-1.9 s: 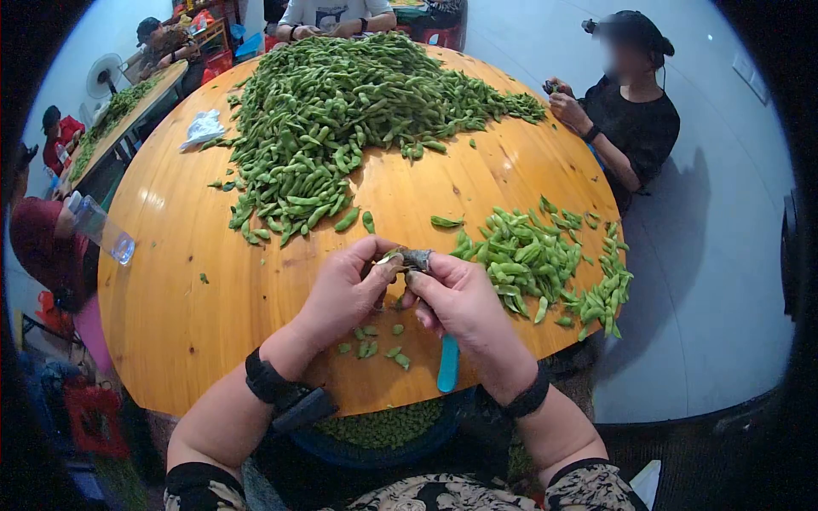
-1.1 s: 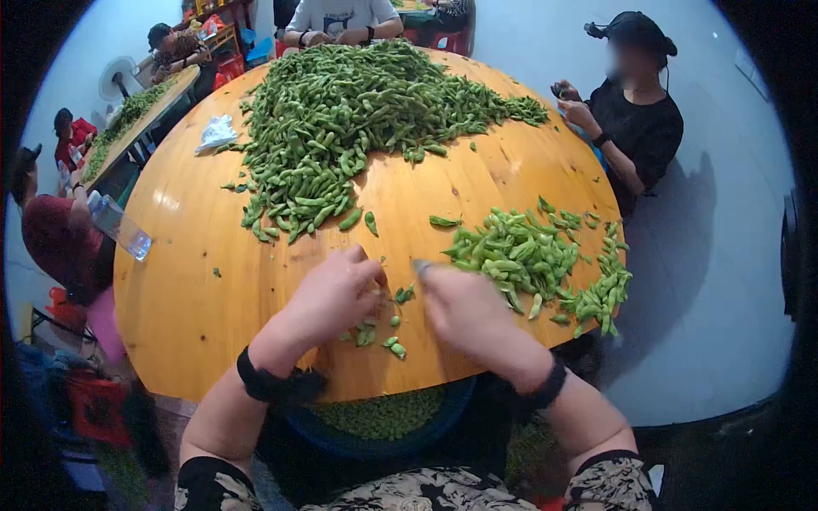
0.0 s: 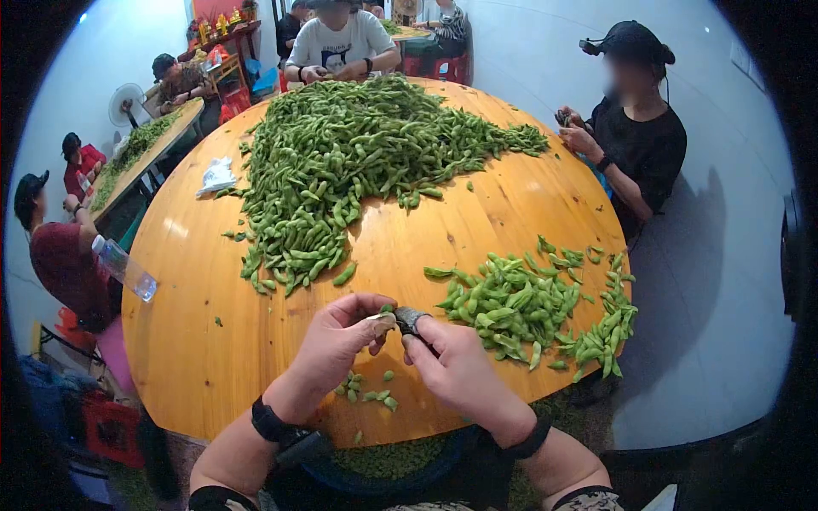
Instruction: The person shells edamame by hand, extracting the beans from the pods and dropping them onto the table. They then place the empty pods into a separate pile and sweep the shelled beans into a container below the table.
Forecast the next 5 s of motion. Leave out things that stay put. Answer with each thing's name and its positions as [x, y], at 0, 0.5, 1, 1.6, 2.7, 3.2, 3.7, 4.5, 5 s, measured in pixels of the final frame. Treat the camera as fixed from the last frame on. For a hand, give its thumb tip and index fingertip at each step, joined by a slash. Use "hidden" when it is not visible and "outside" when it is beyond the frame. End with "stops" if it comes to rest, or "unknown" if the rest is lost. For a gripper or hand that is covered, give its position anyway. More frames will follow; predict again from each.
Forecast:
small cutter with turquoise handle: [414, 335] [437, 396] [438, 399] [446, 395] [423, 404] [438, 404] [430, 402] [456, 389] [456, 395]
green edamame pod: [387, 312] [380, 318] [387, 327] [399, 322] [382, 324] [400, 323] [387, 323] [417, 315] hidden
green edamame pod: [345, 273] [345, 273] [345, 273] [345, 273] [345, 273] [345, 273] [345, 273] [345, 273] [359, 285]
left hand: [385, 313]/[391, 306] [377, 326]/[391, 299] [385, 334]/[400, 313] [393, 331]/[402, 305] [374, 329]/[374, 317] [386, 334]/[391, 318] [372, 318]/[388, 321] [377, 326]/[388, 315] [347, 295]/[347, 284]
right hand: [412, 343]/[409, 336] [400, 334]/[393, 342] [406, 336]/[398, 342] [415, 331]/[405, 333] [399, 335]/[387, 332] [418, 336]/[404, 332] [407, 335]/[393, 328] [437, 323]/[429, 315] [427, 329]/[416, 327]

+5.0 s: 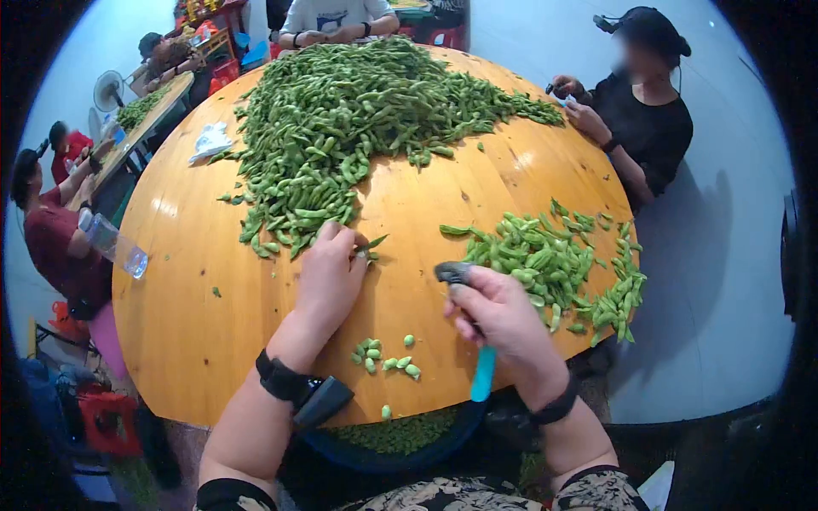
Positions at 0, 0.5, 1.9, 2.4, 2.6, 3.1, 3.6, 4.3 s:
small cutter with turquoise handle: [487, 358] [460, 356] [467, 345] [456, 361] [468, 369] [528, 353] [502, 362] [456, 362]
green edamame pod: [372, 244] [410, 269] [408, 267] [402, 273] [412, 286] [469, 286] hidden hidden
green edamame pod: hidden hidden hidden hidden hidden hidden [364, 251] [398, 278]
left hand: [360, 255]/[360, 242] [404, 290]/[413, 258] [393, 266]/[409, 262] [390, 278]/[412, 274] [395, 291]/[414, 284] [351, 299]/[351, 287] [359, 257]/[362, 240] [395, 290]/[403, 264]
right hand: [455, 286]/[442, 285] [431, 284]/[424, 299] [431, 277]/[418, 279] [425, 290]/[413, 292] [437, 299]/[427, 303] [508, 288]/[499, 287] [462, 301]/[443, 289] [413, 292]/[406, 299]

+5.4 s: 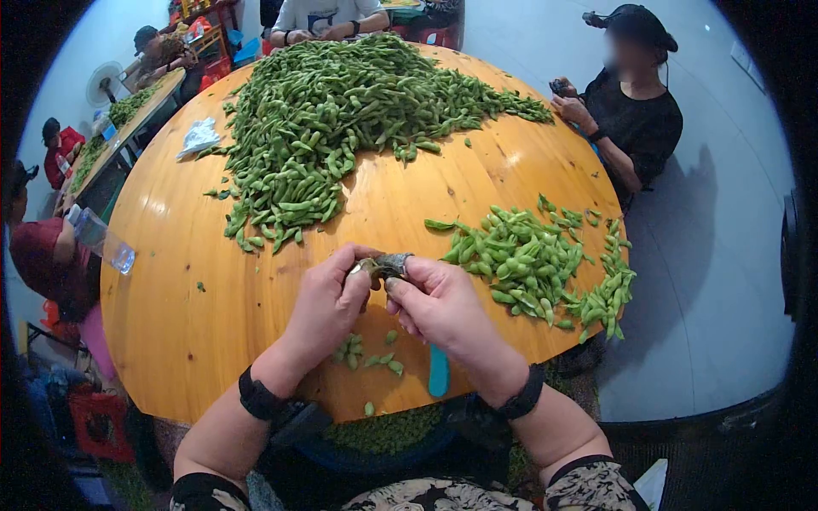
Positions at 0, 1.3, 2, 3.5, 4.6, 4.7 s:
small cutter with turquoise handle: [438, 358] [525, 357] [445, 360] [449, 381] [431, 370] [435, 373]
green edamame pod: [371, 266] [427, 248] stops
green edamame pod: hidden hidden [382, 276] [465, 277] stops
left hand: [365, 272]/[376, 262] [329, 215]/[319, 210] [381, 290]/[389, 261] [387, 289]/[399, 272] [370, 282]/[381, 272] [373, 286]/[381, 273]
right hand: [389, 284]/[376, 280] [465, 286]/[455, 279] [406, 290]/[396, 297] [417, 306]/[408, 318] [399, 297]/[386, 296] [397, 298]/[384, 297]

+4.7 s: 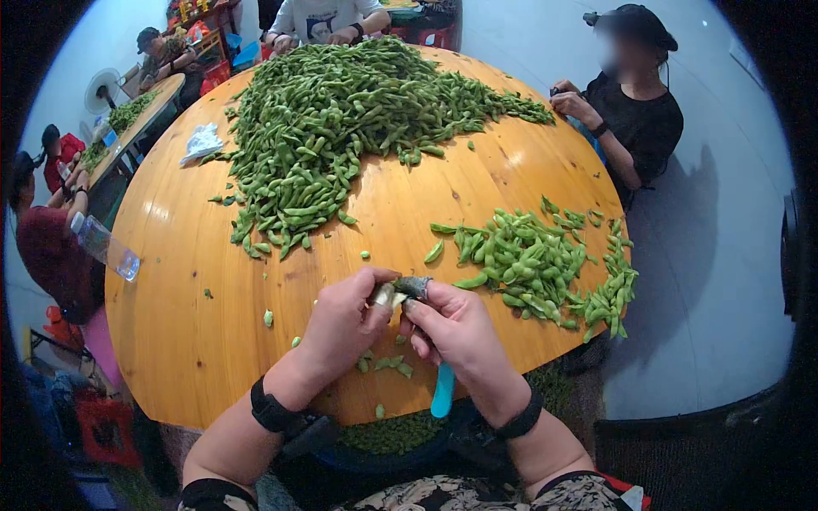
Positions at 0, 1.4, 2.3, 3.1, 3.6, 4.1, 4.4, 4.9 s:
small cutter with turquoise handle: [445, 376] [465, 369] [455, 384] [450, 382] [457, 379] [492, 365] [543, 347] [480, 364]
green edamame pod: hidden [404, 296] [381, 286] [380, 297] [383, 275] [439, 272] hidden hidden
left hand: [382, 291]/[390, 279] [391, 303]/[403, 285] [364, 259]/[366, 263] [367, 271]/[378, 273] [397, 291]/[387, 288] [378, 311]/[383, 307] [333, 243]/[340, 226] [391, 282]/[395, 271]
right hand: [407, 303]/[394, 302] [434, 298]/[420, 300] [419, 317]/[405, 310] [401, 318]/[387, 315] [410, 302]/[398, 289] [453, 289]/[443, 276] [521, 278]/[508, 272] [442, 283]/[428, 269]

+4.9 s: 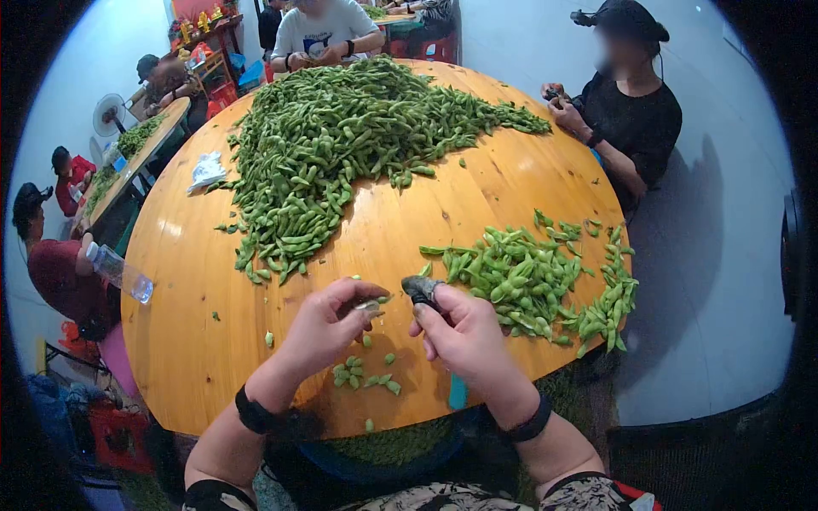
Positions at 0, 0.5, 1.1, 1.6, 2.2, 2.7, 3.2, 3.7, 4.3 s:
small cutter with turquoise handle: [458, 385] [431, 389] [421, 382] [421, 382] [423, 382] [422, 378] [423, 384] [441, 382] [507, 384]
green edamame pod: [376, 301] [350, 305] [365, 315] [369, 306] [360, 301] [357, 309] [361, 305] [380, 304] hidden
left hand: [374, 307]/[379, 296] [348, 294]/[363, 287] [362, 320]/[370, 285] [365, 314]/[373, 287] [351, 300]/[364, 305] [347, 309]/[363, 309] [356, 306]/[358, 310] [364, 310]/[377, 304] [371, 386]/[375, 380]
right hand: [419, 308]/[407, 294] [394, 314]/[383, 305] [378, 318]/[371, 323] [380, 314]/[372, 319] [379, 311]/[369, 312] [378, 313]/[367, 310] [377, 316]/[367, 309] [403, 313]/[392, 306] [490, 319]/[480, 319]

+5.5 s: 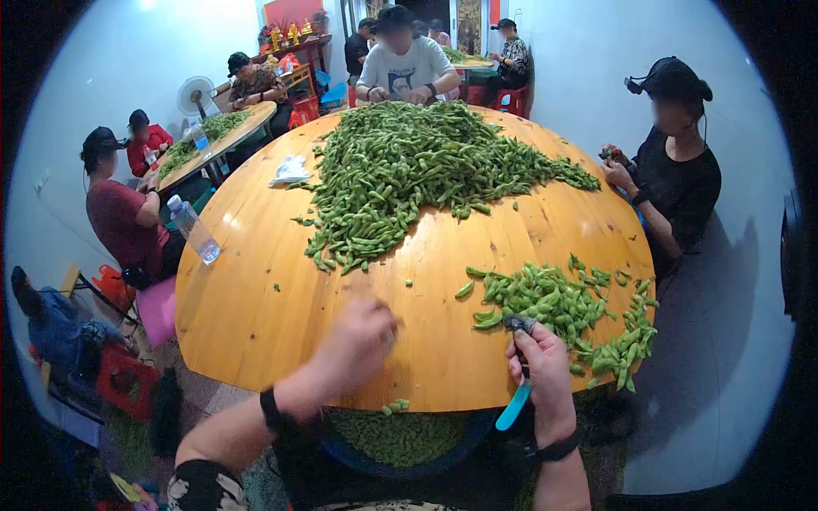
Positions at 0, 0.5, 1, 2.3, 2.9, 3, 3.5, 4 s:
small cutter with turquoise handle: [521, 393] [518, 394] [457, 377] [453, 369] [464, 376] [458, 376] [452, 381] [446, 392]
green edamame pod: hidden [372, 273] [415, 300] [419, 310] [421, 315] [419, 314] hidden hidden
left hand: [392, 338]/[396, 325] [366, 274]/[366, 265] [411, 312]/[423, 282] [414, 301]/[424, 291] [417, 325]/[431, 292] [416, 330]/[430, 291] [420, 336]/[426, 287] [412, 302]/[424, 307]
right hand: [520, 332]/[512, 334] [514, 334]/[505, 332] [432, 319]/[424, 319] [434, 312]/[425, 309] [433, 320]/[427, 321] [428, 321]/[421, 326] [426, 327]/[416, 325] [423, 335]/[417, 332]

